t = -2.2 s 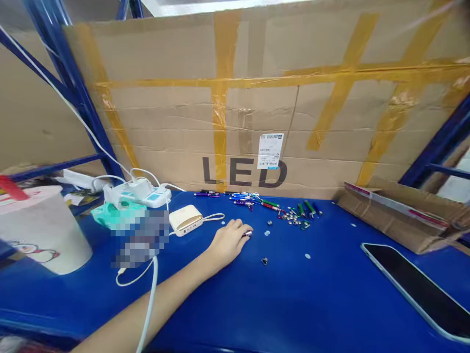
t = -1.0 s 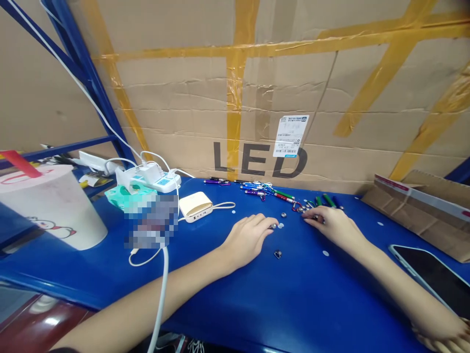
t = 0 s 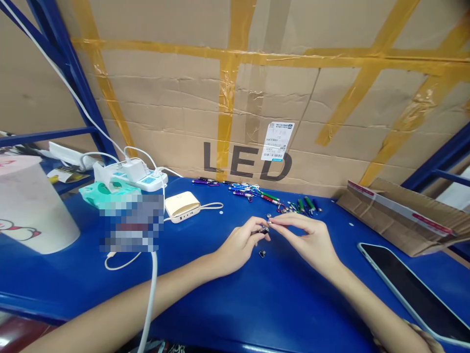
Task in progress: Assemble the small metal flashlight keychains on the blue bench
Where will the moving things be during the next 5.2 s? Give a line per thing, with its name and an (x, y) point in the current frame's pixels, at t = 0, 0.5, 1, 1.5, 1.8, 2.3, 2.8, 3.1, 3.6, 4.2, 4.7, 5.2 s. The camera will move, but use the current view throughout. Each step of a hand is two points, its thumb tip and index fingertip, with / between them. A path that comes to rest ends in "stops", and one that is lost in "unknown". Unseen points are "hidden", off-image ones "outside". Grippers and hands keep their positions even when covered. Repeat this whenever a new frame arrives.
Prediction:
black metal flashlight body: (261, 230) (257, 231) (251, 230) (252, 227) (256, 231) (254, 234) (254, 227) (255, 228) (256, 229) (257, 229) (260, 234) (261, 236)
silver button cell battery: hidden hidden hidden hidden (290, 217) (264, 230) hidden hidden hidden hidden hidden hidden
silver button cell battery: hidden hidden hidden hidden hidden hidden hidden hidden hidden (289, 222) (274, 229) (278, 229)
left hand: (262, 231)/(271, 227) (261, 232)/(267, 226) (261, 230)/(259, 227) (259, 230)/(264, 222) (260, 229)/(267, 236) (266, 237)/(272, 236) (261, 228)/(269, 227) (262, 229)/(269, 228) (263, 229)/(272, 224) (263, 230)/(271, 230) (267, 235)/(270, 243) (268, 236)/(272, 240)
right hand: (274, 225)/(269, 224) (269, 237)/(264, 234) (288, 214)/(284, 208) (287, 216)/(285, 212) (290, 217)/(292, 220) (270, 233)/(265, 228) (289, 215)/(290, 207) (290, 218)/(288, 215) (290, 219)/(291, 222) (290, 221)/(290, 223) (279, 232)/(277, 230) (285, 231)/(282, 232)

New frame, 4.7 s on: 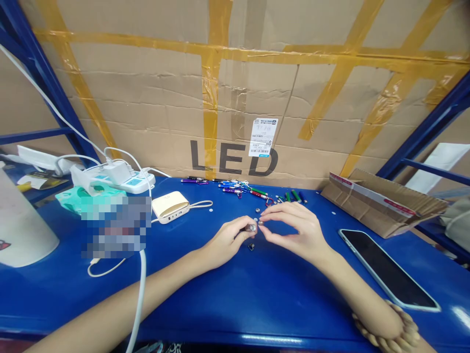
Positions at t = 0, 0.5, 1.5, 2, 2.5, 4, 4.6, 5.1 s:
black metal flashlight body: (248, 228) (248, 230) (232, 214) (239, 224) (237, 224) (240, 227) (239, 227) (230, 216)
silver button cell battery: (259, 223) (263, 222) (253, 223) (249, 224) (244, 223) hidden hidden hidden
left hand: (254, 229)/(257, 236) (254, 229)/(258, 233) (230, 213)/(236, 213) (246, 226)/(252, 229) (242, 225)/(250, 227) (245, 226)/(255, 226) (241, 225)/(254, 225) (236, 209)/(243, 217)
right hand: (264, 224)/(262, 223) (269, 223)/(265, 224) (258, 226)/(253, 226) (257, 228)/(251, 226) (255, 237)/(241, 220) (255, 226)/(250, 225) (250, 233)/(244, 226) (239, 236)/(234, 230)

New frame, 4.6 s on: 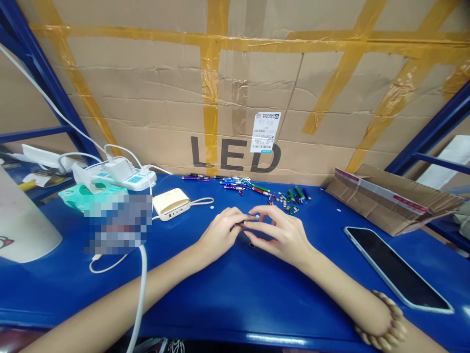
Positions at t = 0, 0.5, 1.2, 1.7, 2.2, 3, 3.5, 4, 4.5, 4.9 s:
black metal flashlight body: (240, 225) (230, 213) (233, 216) (237, 220) (234, 215) (243, 225) (243, 223) (248, 222) (248, 223) (253, 231)
black flashlight end cap with ring: (251, 244) (251, 244) (251, 244) (254, 240) (256, 236) (258, 213) (258, 216) (257, 220) (255, 222) (258, 232)
left hand: (242, 223)/(255, 222) (237, 206)/(244, 214) (241, 216)/(250, 212) (244, 221)/(255, 220) (241, 215)/(248, 217) (254, 223)/(252, 233) (253, 221)/(254, 230) (253, 222)/(257, 228) (252, 223)/(257, 226) (254, 234)/(259, 234)
right hand: (251, 230)/(245, 224) (240, 234)/(235, 228) (249, 222)/(247, 222) (250, 224)/(243, 220) (256, 241)/(252, 232) (262, 211)/(257, 215) (258, 218)/(256, 216) (260, 215)/(258, 213) (257, 220)/(256, 221) (262, 233)/(263, 245)

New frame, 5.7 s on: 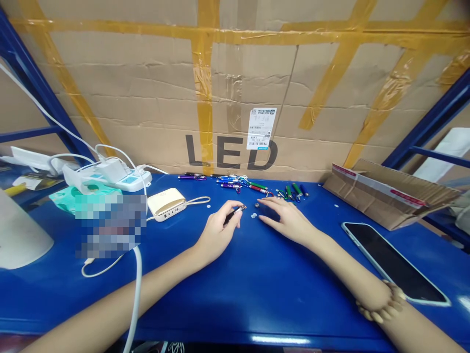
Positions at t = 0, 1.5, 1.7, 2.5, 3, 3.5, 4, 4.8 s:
black metal flashlight body: (234, 211) (233, 216) (233, 217) (233, 220) (236, 221) (233, 218) (229, 215) (234, 221)
black flashlight end cap with ring: (242, 207) (239, 205) (238, 205) (234, 210) (236, 213) (234, 206) (229, 205) (236, 212)
dark metal carabiner clip: hidden (303, 216) (303, 209) (257, 224) (259, 212) (254, 226) (249, 225) (251, 232)
left hand: (241, 210)/(245, 208) (242, 202)/(246, 212) (242, 203)/(246, 212) (254, 217)/(237, 222) (255, 219)/(246, 225) (250, 218)/(238, 222) (245, 213)/(233, 219) (248, 220)/(238, 226)
right hand: (260, 214)/(256, 203) (302, 200)/(301, 193) (301, 218)/(300, 207) (252, 231)/(243, 219) (256, 213)/(249, 224) (250, 230)/(240, 223) (250, 228)/(240, 219) (247, 231)/(246, 231)

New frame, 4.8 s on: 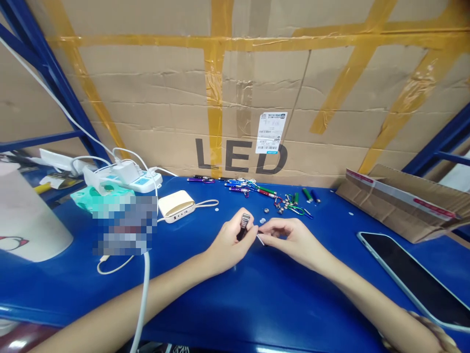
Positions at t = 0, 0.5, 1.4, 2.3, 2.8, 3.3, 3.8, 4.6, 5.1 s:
black metal flashlight body: (243, 227) (238, 225) (244, 233) (239, 230) (242, 235) (236, 216) (240, 222) (240, 222) (243, 230)
black flashlight end cap with ring: (246, 217) (241, 217) (249, 232) (244, 229) (245, 235) (238, 210) (243, 215) (243, 215) (248, 224)
dark metal carabiner clip: (260, 238) (261, 220) (258, 240) (256, 232) (258, 229) (263, 227) (252, 235) (254, 234) (265, 218)
left hand: (257, 225)/(247, 231) (260, 226)/(250, 227) (255, 235)/(253, 242) (257, 233)/(251, 234) (248, 230)/(250, 238) (258, 224)/(245, 224) (254, 220)/(242, 230) (256, 221)/(241, 230) (265, 235)/(242, 237)
right hand: (257, 237)/(255, 237) (258, 229)/(254, 219) (258, 244)/(259, 259) (259, 233)/(248, 230) (264, 228)/(252, 229) (261, 228)/(250, 220) (258, 238)/(248, 227) (258, 238)/(253, 239) (270, 228)/(260, 223)

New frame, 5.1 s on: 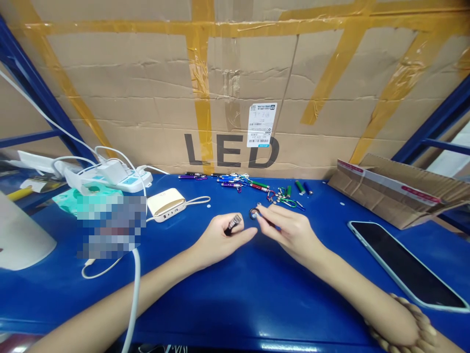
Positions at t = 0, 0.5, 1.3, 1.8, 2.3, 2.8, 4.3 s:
black metal flashlight body: (232, 226) (236, 234) (227, 195) hidden hidden hidden hidden
black flashlight end cap with ring: (237, 220) (242, 231) hidden hidden hidden hidden hidden
dark metal carabiner clip: (254, 213) (248, 225) hidden hidden hidden hidden hidden
red metal flashlight: (258, 187) (258, 187) (258, 187) (258, 187) (264, 189) (264, 194) (216, 185)
green metal flashlight: (258, 183) (258, 183) (258, 183) (258, 183) (258, 183) (258, 183) (259, 166)
left hand: (255, 230)/(231, 233) (251, 250)/(232, 243) (232, 195)/(234, 202) (233, 186)/(245, 185) (265, 188)/(265, 190) (262, 182)/(267, 182) (265, 160)/(270, 164)
right hand: (259, 223)/(250, 218) (256, 232)/(245, 224) (282, 195)/(275, 193) (299, 186)/(290, 187) (301, 187)/(293, 188) (288, 203)/(281, 198) (315, 185)/(308, 183)

